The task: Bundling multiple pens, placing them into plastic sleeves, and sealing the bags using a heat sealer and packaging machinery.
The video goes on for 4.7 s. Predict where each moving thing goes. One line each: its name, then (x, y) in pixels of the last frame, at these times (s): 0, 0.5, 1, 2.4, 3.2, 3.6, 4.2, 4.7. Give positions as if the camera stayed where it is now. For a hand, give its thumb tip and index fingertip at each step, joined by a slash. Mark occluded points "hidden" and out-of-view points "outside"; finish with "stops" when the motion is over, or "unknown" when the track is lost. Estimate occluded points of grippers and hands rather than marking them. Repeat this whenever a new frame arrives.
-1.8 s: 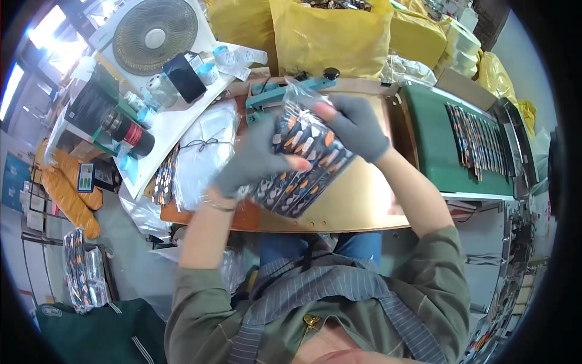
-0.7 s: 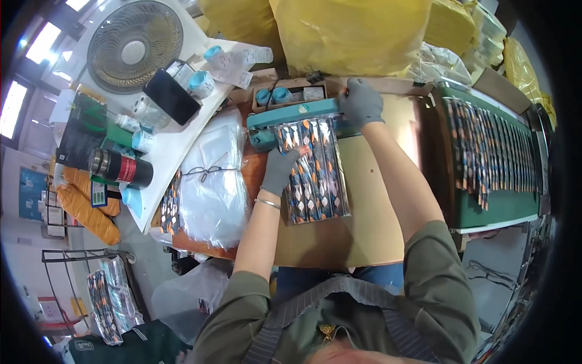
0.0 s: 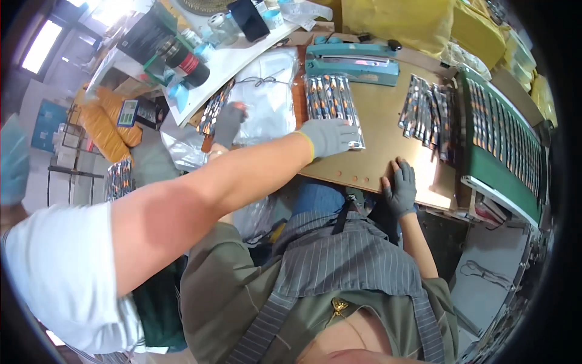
clear plastic sleeve: hidden (363, 180) (343, 86) (358, 98) (361, 104) (358, 113) (353, 67) (371, 85)
bundle of patterned pens: (429, 114) (429, 114) (420, 114) (400, 119) (412, 122) (409, 122) (397, 101) (371, 192)
left hand: (340, 147)/(350, 144) (354, 186)/(356, 186) (354, 108)/(358, 97) (396, 127)/(381, 103) (405, 136)/(388, 108) (400, 103)/(382, 100) (395, 135)/(396, 105) (371, 160)/(393, 154)
right hand: (387, 179)/(398, 163) (367, 189)/(371, 192) (418, 111)/(437, 102) (465, 109)/(469, 105) (481, 144)/(482, 132) (430, 96)/(443, 110) (401, 125)/(406, 88) (377, 133)/(373, 110)

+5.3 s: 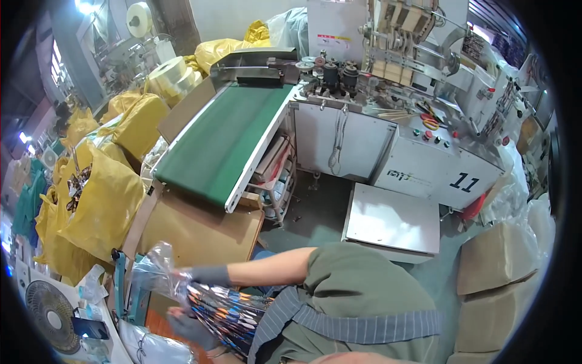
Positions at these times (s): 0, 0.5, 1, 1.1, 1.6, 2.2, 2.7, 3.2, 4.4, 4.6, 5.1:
clear plastic sleeve: (164, 270) (202, 303) (162, 268) (152, 267) (153, 310) (159, 300) (163, 299) (168, 315) stops
bundle of patterned pens: (227, 314) (208, 307) (158, 271) (150, 270) (157, 313) (164, 303) (166, 301) (168, 315) stops
clear plastic sleeve: hidden hidden hidden hidden hidden hidden hidden (173, 355) (150, 293) (170, 303) (170, 306)
left hand: (180, 308)/(177, 303) (176, 292)/(174, 292) (128, 278)/(137, 287) (126, 284)/(132, 290) (134, 290)/(126, 277) (152, 296)/(152, 293) (156, 301)/(156, 298) (173, 354)/(170, 359) (166, 269)/(159, 266) (179, 272)/(168, 278) (181, 275)/(170, 281)
right hand: (179, 289)/(178, 297) (189, 285)/(186, 276) (151, 237)/(147, 234) (149, 238)/(147, 233) (142, 277)/(151, 273) (110, 261)/(112, 253) (131, 254)/(134, 251) (230, 275)/(215, 262) (228, 281)/(214, 261) stops

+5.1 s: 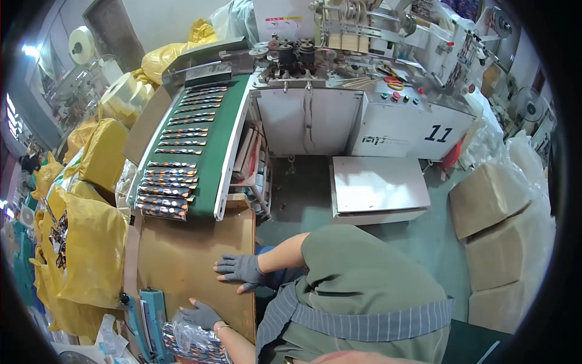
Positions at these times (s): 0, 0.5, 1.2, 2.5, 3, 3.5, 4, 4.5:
clear plastic sleeve: (191, 335) (191, 333) (190, 333) (196, 329) (196, 330) (180, 310) (179, 310) (187, 308)
bundle of patterned pens: (167, 189) (167, 189) (167, 189) (167, 189) (167, 189) (179, 265) (178, 265) (183, 254)
left hand: (189, 300)/(180, 309) (189, 301)/(180, 309) (190, 300)/(179, 308) (193, 297)/(182, 304) (195, 297)/(185, 305) (184, 275)/(173, 284) (190, 276)/(177, 286) (169, 270)/(171, 277)

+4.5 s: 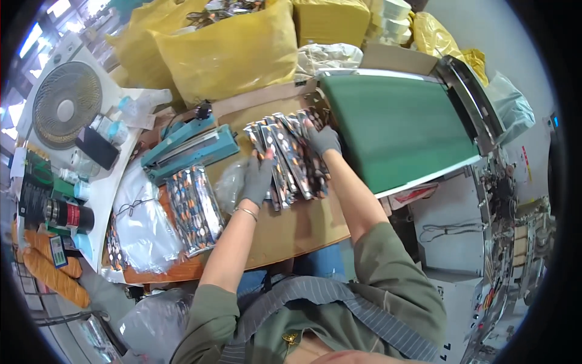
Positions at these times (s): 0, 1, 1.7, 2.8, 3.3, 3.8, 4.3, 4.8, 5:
teal heat sealer: (189, 148) (189, 148) (189, 148) (189, 148) (189, 148) (166, 139) (181, 149) stops
clear plastic sleeve: (194, 208) (194, 208) (194, 208) (194, 208) (194, 208) (194, 208) (194, 208) (219, 258) (220, 284)
bundle of patterned pens: (194, 208) (194, 208) (194, 208) (194, 208) (194, 208) (194, 208) (194, 208) (219, 258) (220, 284)
clear plastic sleeve: (231, 185) (223, 202) (231, 225) (263, 174) (202, 219) (202, 186) (202, 194) (194, 218) (193, 254)
bundle of patterned pens: (289, 157) (253, 216) (265, 274) (266, 177) (214, 218) (207, 192) (204, 196) (199, 219) (200, 248)
left hand: (269, 152)/(256, 152) (268, 238)/(257, 193) (235, 259)/(230, 255) (215, 162)/(214, 161) (186, 212)/(180, 188) (192, 175)/(192, 176) (181, 203)/(170, 203) (175, 208)/(180, 203) (170, 259)/(167, 247)
right hand: (305, 122)/(327, 130) (237, 229)/(245, 185) (259, 206)/(230, 221) (307, 140)/(306, 139) (206, 176)/(227, 181) (166, 102)/(174, 95) (213, 116)/(219, 116) (205, 223)/(209, 212) (216, 248)/(209, 242)

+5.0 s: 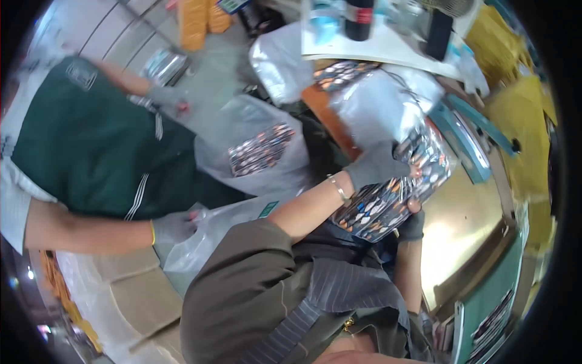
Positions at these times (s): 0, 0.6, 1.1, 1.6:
clear plastic sleeve: (375, 217) (248, 170) hidden hidden
bundle of patterned pens: (375, 217) (248, 170) hidden hidden
clear plastic sleeve: (400, 182) (265, 158) hidden hidden
bundle of patterned pens: (400, 184) (265, 158) hidden hidden
large translucent plastic bag: (255, 150) (258, 158) (287, 154) hidden
left hand: (415, 172)/(405, 155) (210, 170)/(210, 183) (285, 166)/(283, 150) (428, 191)/(433, 167)
right hand: (407, 201)/(400, 187) (269, 180)/(252, 159) (332, 182)/(342, 162) (418, 262)/(431, 261)

